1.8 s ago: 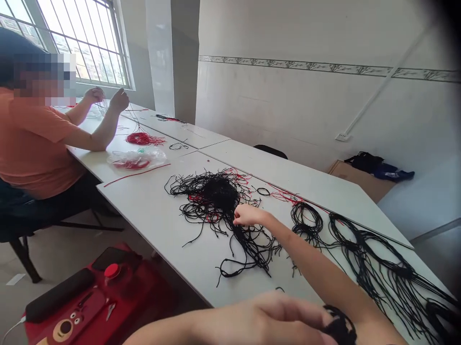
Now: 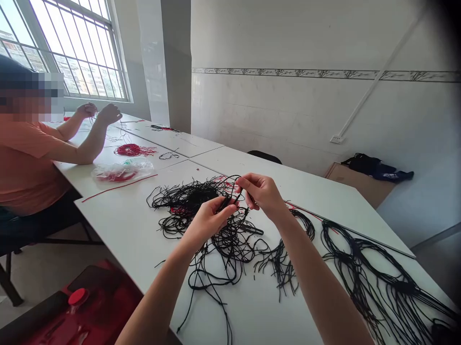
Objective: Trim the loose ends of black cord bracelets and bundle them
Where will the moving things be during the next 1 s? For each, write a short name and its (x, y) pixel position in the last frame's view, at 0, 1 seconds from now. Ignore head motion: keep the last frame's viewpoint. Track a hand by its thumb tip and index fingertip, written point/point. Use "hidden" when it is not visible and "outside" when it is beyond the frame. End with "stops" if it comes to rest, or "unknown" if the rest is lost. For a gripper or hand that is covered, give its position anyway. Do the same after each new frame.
bundle of black cord bracelets: (218, 209) (175, 178)
black cord bracelet: (236, 188) (256, 184)
left hand: (237, 203)/(232, 211) (169, 156)/(173, 158)
right hand: (236, 179)/(237, 188) (254, 151)/(254, 161)

